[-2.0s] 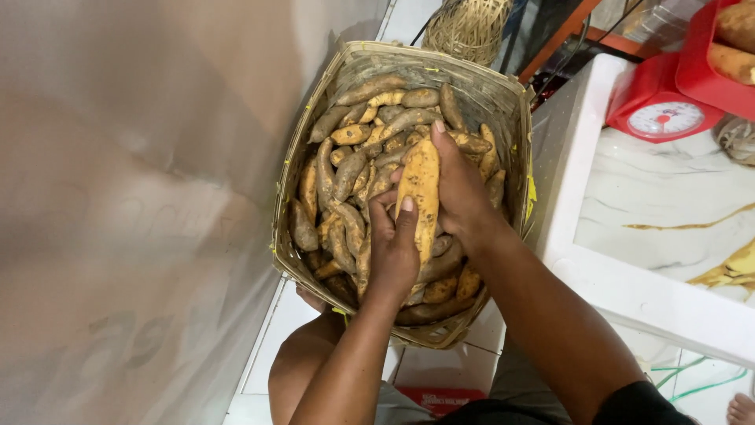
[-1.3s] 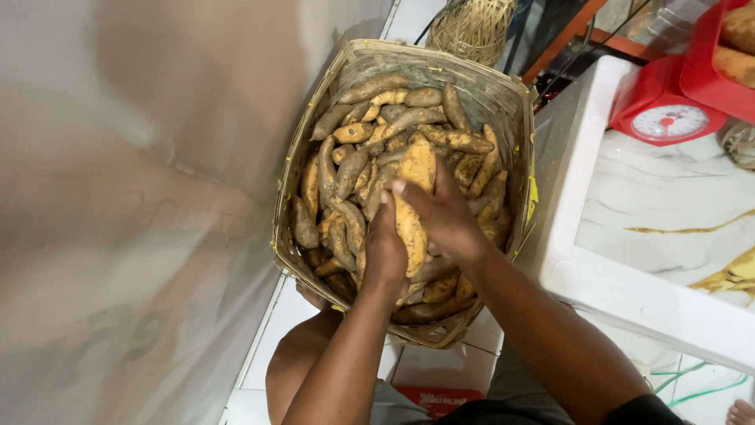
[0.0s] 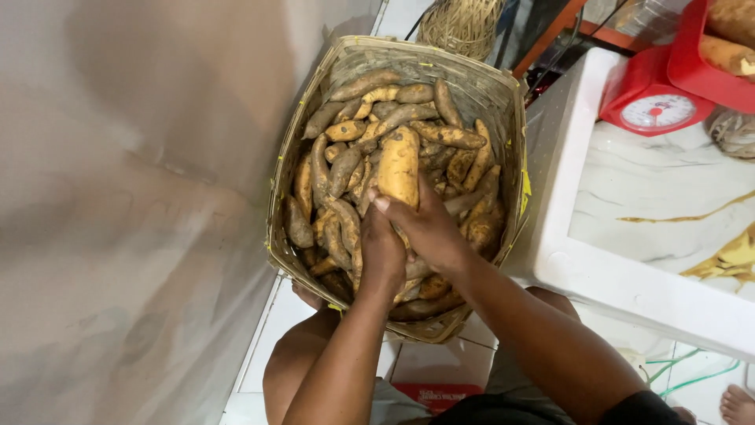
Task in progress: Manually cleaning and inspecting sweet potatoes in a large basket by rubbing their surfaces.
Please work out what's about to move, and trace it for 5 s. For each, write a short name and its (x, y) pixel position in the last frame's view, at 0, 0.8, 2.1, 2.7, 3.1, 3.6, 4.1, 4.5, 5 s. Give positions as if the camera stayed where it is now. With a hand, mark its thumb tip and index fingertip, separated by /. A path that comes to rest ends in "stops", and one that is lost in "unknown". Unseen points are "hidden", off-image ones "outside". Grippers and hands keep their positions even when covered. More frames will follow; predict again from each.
large yellow sweet potato: (399, 187) (424, 184) (418, 195) (420, 193) (419, 199) (414, 187) (407, 196) (413, 199) (413, 203)
left hand: (375, 195)/(388, 189) (417, 201)/(418, 203) (385, 195)/(419, 207) (389, 196)/(398, 195) (382, 193)/(423, 209) (392, 194)/(401, 188) (385, 193)/(416, 207) (389, 194)/(415, 205) (382, 193)/(425, 212)
right hand: (376, 203)/(383, 176) (429, 105)/(399, 137) (391, 180)/(403, 144) (406, 163)/(411, 147) (405, 172)/(402, 156) (388, 189)/(409, 148) (385, 194)/(411, 148) (405, 150)/(398, 144) (403, 153)/(404, 135)

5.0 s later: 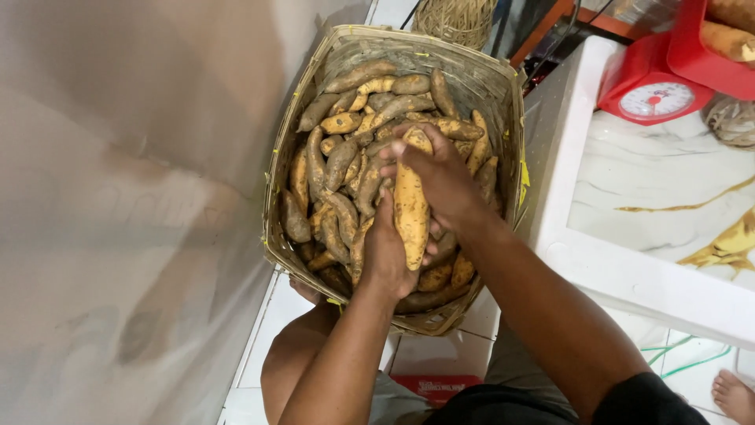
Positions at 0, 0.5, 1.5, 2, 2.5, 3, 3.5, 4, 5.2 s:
large yellow sweet potato: (412, 197) (412, 188) (409, 177) (396, 187) (398, 181) (406, 173) (406, 173) (410, 187) (412, 189)
left hand: (380, 188)/(424, 206) (400, 193)/(404, 190) (394, 187)/(405, 189) (355, 180)/(405, 202) (368, 172)/(396, 171) (393, 187)/(402, 187) (402, 194)/(398, 189) (435, 201)/(400, 167) (424, 224)/(406, 195)
right hand: (400, 146)/(401, 128) (427, 110)/(396, 152) (390, 134)/(387, 150) (377, 187)/(381, 136) (370, 177)/(380, 152) (418, 105)/(382, 145) (409, 108)/(383, 150) (402, 125)/(390, 159) (436, 172)/(401, 130)

